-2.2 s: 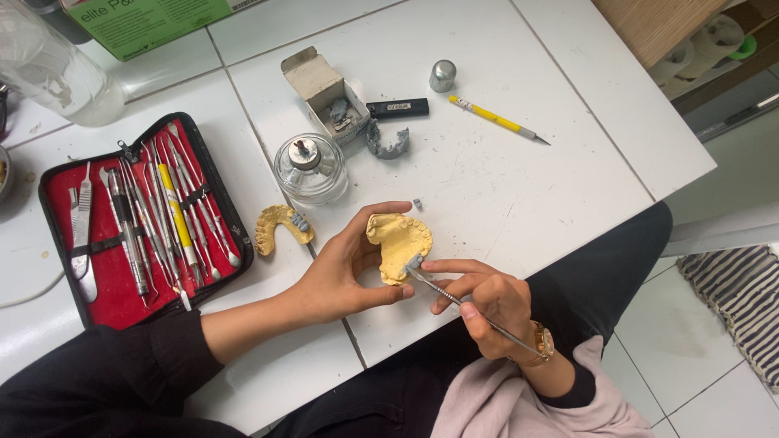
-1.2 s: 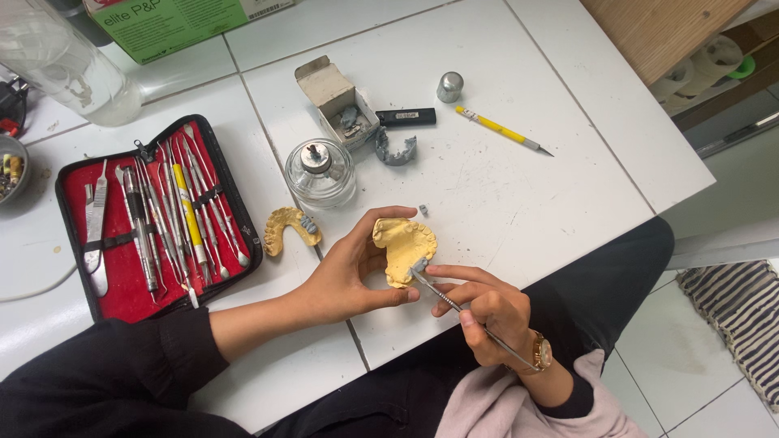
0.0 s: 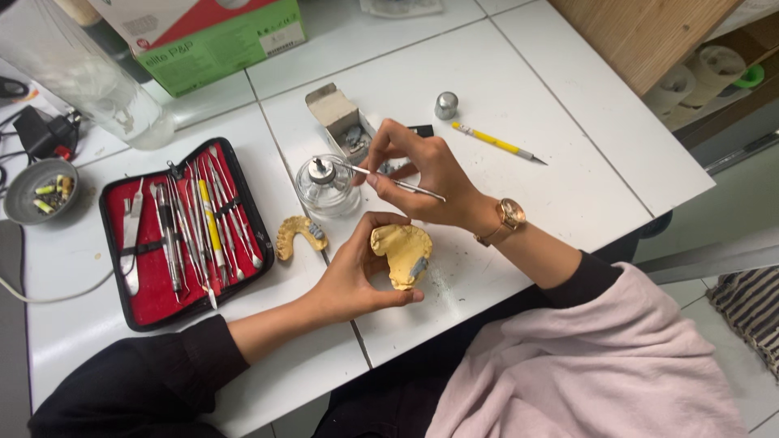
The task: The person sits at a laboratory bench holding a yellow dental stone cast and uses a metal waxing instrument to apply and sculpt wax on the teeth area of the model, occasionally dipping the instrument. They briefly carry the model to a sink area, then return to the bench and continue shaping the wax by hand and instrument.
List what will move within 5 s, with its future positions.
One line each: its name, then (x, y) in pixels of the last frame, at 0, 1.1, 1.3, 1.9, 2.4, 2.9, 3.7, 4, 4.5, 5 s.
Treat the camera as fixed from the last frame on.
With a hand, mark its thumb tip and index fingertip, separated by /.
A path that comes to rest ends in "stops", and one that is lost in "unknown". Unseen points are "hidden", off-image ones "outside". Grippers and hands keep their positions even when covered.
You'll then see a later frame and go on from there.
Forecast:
metal waxing instrument: (389, 180) (480, 326) (478, 325) (477, 324) (479, 325) (475, 327) (469, 336) stops
right hand: (371, 177)/(378, 163) (448, 295)/(473, 306) (448, 295)/(470, 308) (446, 295)/(468, 308) (446, 293)/(466, 306) (445, 297)/(466, 309) (440, 306)/(466, 318) stops

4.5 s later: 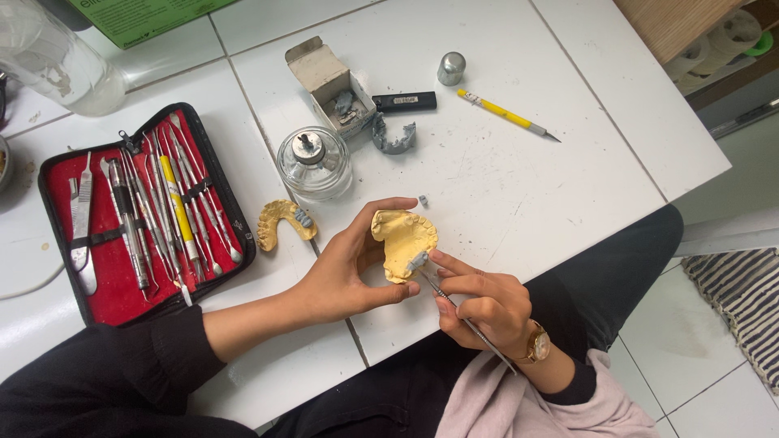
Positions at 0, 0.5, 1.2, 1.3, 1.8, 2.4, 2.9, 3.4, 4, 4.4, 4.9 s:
yellow dental cast with full palate: (405, 243) (404, 242) (406, 241) (405, 241) (407, 239) (408, 237) (408, 237) (409, 228) stops
metal waxing instrument: (467, 321) (464, 322) (471, 320) (470, 320) (472, 319) (473, 320) (474, 321) (477, 313) (477, 301) (479, 300) (492, 236)
left hand: (414, 293)/(413, 205) (414, 293)/(413, 203) (416, 292)/(416, 201) (416, 292)/(415, 202) (416, 290)/(414, 196) (417, 289)/(411, 188) (416, 288)/(412, 188) (417, 279)/(412, 182) (416, 273)/(415, 176) (417, 272)/(416, 177) (418, 277)/(418, 193)
right hand: (436, 291)/(464, 305) (431, 292)/(460, 303) (440, 288)/(465, 301) (439, 289)/(464, 302) (442, 287)/(466, 302) (446, 289)/(470, 304) (445, 288)/(471, 305) (450, 277)/(470, 292) (450, 270)/(469, 280) (452, 270)/(470, 276) (456, 222)/(470, 210)

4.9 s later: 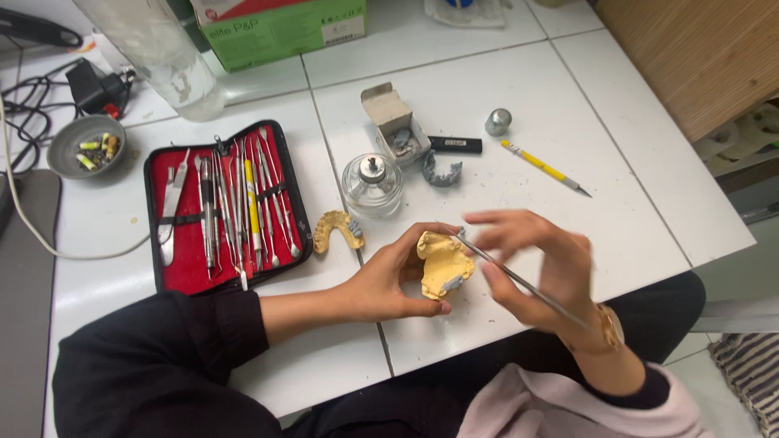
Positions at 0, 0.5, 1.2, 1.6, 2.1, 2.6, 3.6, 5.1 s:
yellow dental cast with full palate: (446, 263) (446, 269) (440, 278) (441, 283) (442, 281) (444, 278) stops
metal waxing instrument: (521, 281) (446, 189) (434, 194) (558, 233) (588, 226) (577, 229) (547, 262) (544, 269)
left hand: (444, 311)/(452, 234) (445, 317)/(454, 242) (444, 326)/(450, 250) (445, 331)/(452, 252) (445, 331)/(454, 251) (448, 326)/(455, 247) (448, 317)/(452, 240) (452, 322)/(456, 243)
right hand: (488, 264)/(503, 255) (413, 177)/(430, 173) (399, 175)/(415, 182) (525, 219)/(546, 214) (569, 214)/(582, 218) (557, 218)/(566, 219) (529, 253)/(539, 256) (519, 263)/(527, 264)

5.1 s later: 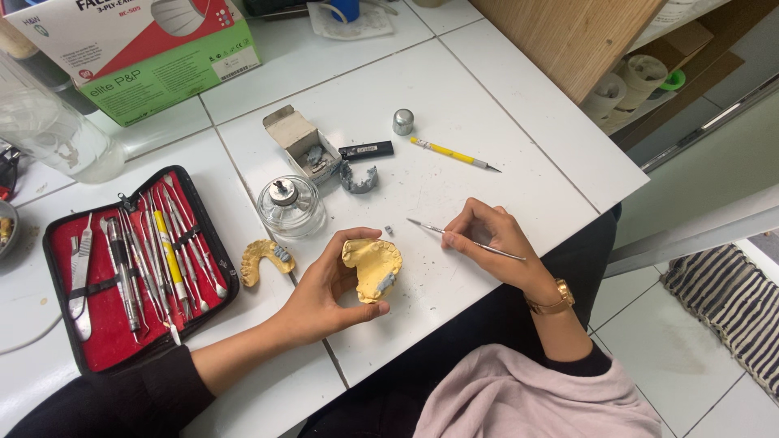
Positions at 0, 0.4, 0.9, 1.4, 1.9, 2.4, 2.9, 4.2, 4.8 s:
metal waxing instrument: (466, 241) (468, 238) (498, 233) (499, 270) (492, 307) (478, 317) (494, 315) (351, 180) (373, 179)
right hand: (443, 241)/(451, 240) (446, 239)/(453, 238) (480, 222)/(489, 224) (477, 260)/(488, 265) (474, 296)/(484, 303) (460, 308)/(472, 315) (474, 302)/(492, 312) (331, 179)/(352, 173) (353, 174)/(367, 166)

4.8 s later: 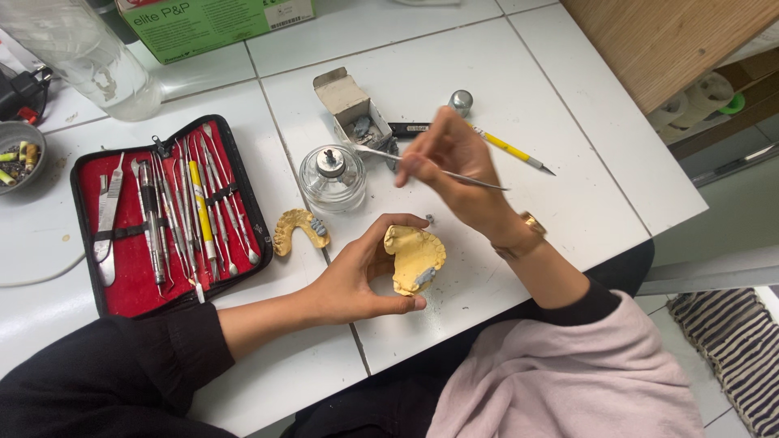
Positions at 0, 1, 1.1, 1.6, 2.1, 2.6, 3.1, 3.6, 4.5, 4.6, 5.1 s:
metal waxing instrument: (430, 169) (498, 286) (503, 291) (509, 306) (507, 301) (498, 303) (495, 308) stops
left hand: (419, 309)/(424, 227) (421, 311)/(427, 222) (421, 313)/(428, 216) (419, 308)/(433, 213) (418, 314)/(440, 228) (421, 309)/(424, 229) stops
right hand: (410, 160)/(425, 154) (469, 279)/(477, 271) (473, 282)/(499, 273) (469, 290)/(492, 286) (465, 284)/(483, 283) (456, 290)/(473, 290) (453, 294)/(469, 294) (455, 294)/(470, 295) stops

